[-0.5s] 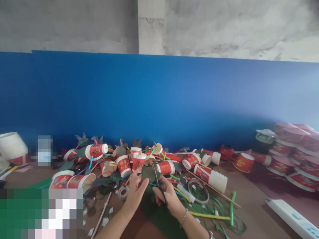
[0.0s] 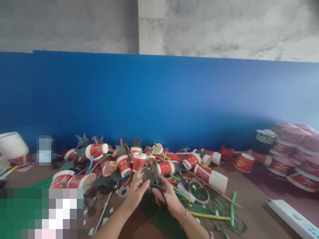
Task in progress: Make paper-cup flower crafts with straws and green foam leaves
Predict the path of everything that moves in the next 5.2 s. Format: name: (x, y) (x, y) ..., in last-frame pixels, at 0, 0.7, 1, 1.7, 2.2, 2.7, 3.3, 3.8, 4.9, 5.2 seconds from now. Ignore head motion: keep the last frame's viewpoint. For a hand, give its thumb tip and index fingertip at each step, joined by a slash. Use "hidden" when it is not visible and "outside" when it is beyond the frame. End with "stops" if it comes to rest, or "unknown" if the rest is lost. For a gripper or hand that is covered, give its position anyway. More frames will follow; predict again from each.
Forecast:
left hand: (148, 181)/(148, 190) (148, 178)/(151, 181) (147, 179)/(149, 186) (147, 179)/(148, 172) (147, 180)/(148, 172) (146, 179)/(149, 176) (145, 177)/(147, 173) (145, 177)/(148, 177) stops
right hand: (150, 189)/(154, 181) (150, 189)/(153, 182) (151, 189)/(152, 182) (150, 190)/(152, 182) (150, 190)/(152, 182) (150, 191)/(152, 184) (150, 190)/(152, 183) (150, 191)/(152, 184) (150, 190)/(152, 185) (150, 193)/(151, 190)

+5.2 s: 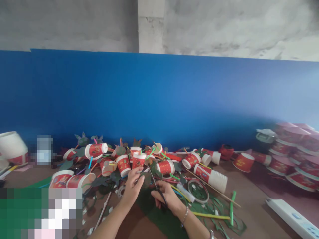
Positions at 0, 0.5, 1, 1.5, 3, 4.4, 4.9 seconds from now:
dark-handled scissors: (157, 187) (156, 187) (157, 186) (170, 179) (168, 198) hidden hidden
round green foam cutout: (146, 176) (146, 177) (146, 178) (146, 174) (145, 208) (144, 199) (144, 199)
left hand: (143, 176)/(146, 177) (144, 177)/(147, 178) (144, 176)/(146, 177) (147, 178)/(148, 177) (145, 208)/(152, 200) (140, 205)/(148, 206) (151, 226)/(149, 208)
right hand: (149, 193)/(151, 189) (149, 194)/(151, 194) (149, 190)/(152, 193) (163, 175)/(165, 174) (165, 207)/(167, 196) (154, 201)/(154, 200) (156, 194)/(156, 195)

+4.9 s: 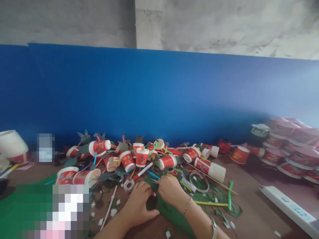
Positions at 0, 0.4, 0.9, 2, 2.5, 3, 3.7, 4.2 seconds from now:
left hand: (157, 215)/(155, 199) (154, 210)/(154, 193) (153, 209)/(154, 189) (148, 189)/(151, 195) (149, 193)/(151, 197) (143, 191)/(153, 186) (142, 189)/(149, 185) (142, 191)/(151, 192)
right hand: (161, 186)/(160, 188) (166, 195)/(161, 190) (159, 202)/(156, 196) (161, 189)/(162, 189) (166, 187)/(163, 189) (160, 188)/(154, 185) (155, 189)/(154, 188) (170, 165)/(166, 163)

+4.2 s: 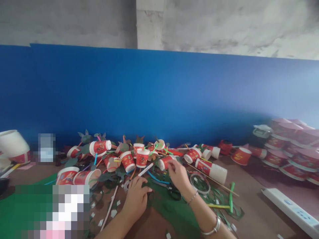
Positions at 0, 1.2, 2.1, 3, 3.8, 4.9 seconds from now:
red paper cup with yellow straw and green disc: (167, 163) (159, 168) (152, 166) (145, 165) (143, 163) (122, 158)
left hand: (143, 192)/(152, 193) (156, 189)/(145, 165) (152, 177)/(144, 167) (146, 170)/(147, 162) (145, 168)/(143, 160) (125, 161)/(116, 157)
right hand: (171, 166)/(167, 164) (168, 167)/(166, 170) (148, 178)/(150, 168) (154, 169)/(153, 167) (160, 167)/(157, 169) (148, 155)/(145, 153)

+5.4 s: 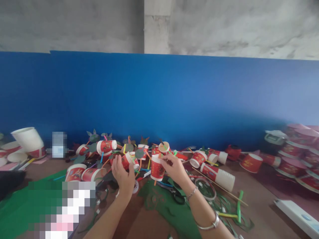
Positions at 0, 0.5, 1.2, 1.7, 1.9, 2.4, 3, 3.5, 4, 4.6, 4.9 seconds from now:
round green foam cutout: (148, 190) (148, 190) (157, 176) (163, 168) (162, 169) (163, 166) (179, 167) (178, 172) (177, 172) (173, 169) (171, 169)
red paper cup with green and orange straws: (158, 167) (154, 171) (156, 171) (155, 173) (156, 176) (156, 178) (157, 176) (157, 173) (156, 170) (152, 172) (151, 172)
left hand: (130, 163)/(122, 154) (130, 162)/(127, 158) (150, 176)/(156, 166) (155, 184)/(151, 163) (157, 187)/(151, 163) (156, 183)/(151, 169) (155, 185)/(152, 166) (152, 182)/(150, 165) (151, 179)/(149, 165) (155, 177)/(149, 164) (146, 170)/(153, 168)
right hand: (162, 162)/(160, 163) (160, 170)/(155, 165) (152, 197)/(150, 197) (167, 166)/(166, 169) (165, 166)/(165, 169) (167, 164)/(168, 166) (178, 165)/(177, 166) (176, 165)/(180, 170) (174, 163)/(175, 166) (174, 164)/(180, 173) (171, 171)/(176, 176)

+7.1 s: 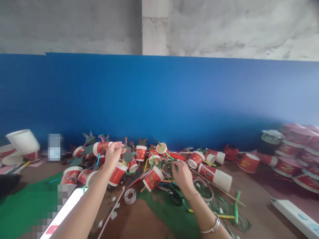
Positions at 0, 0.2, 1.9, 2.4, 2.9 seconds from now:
round green foam cutout: (169, 169) (165, 164) hidden (145, 179) hidden
small white tape strip: hidden hidden hidden (173, 159) (157, 168)
left hand: (123, 147)/(122, 144) (146, 157)/(147, 152) (147, 182)/(153, 173) (150, 177)/(149, 176) (156, 182)/(159, 169)

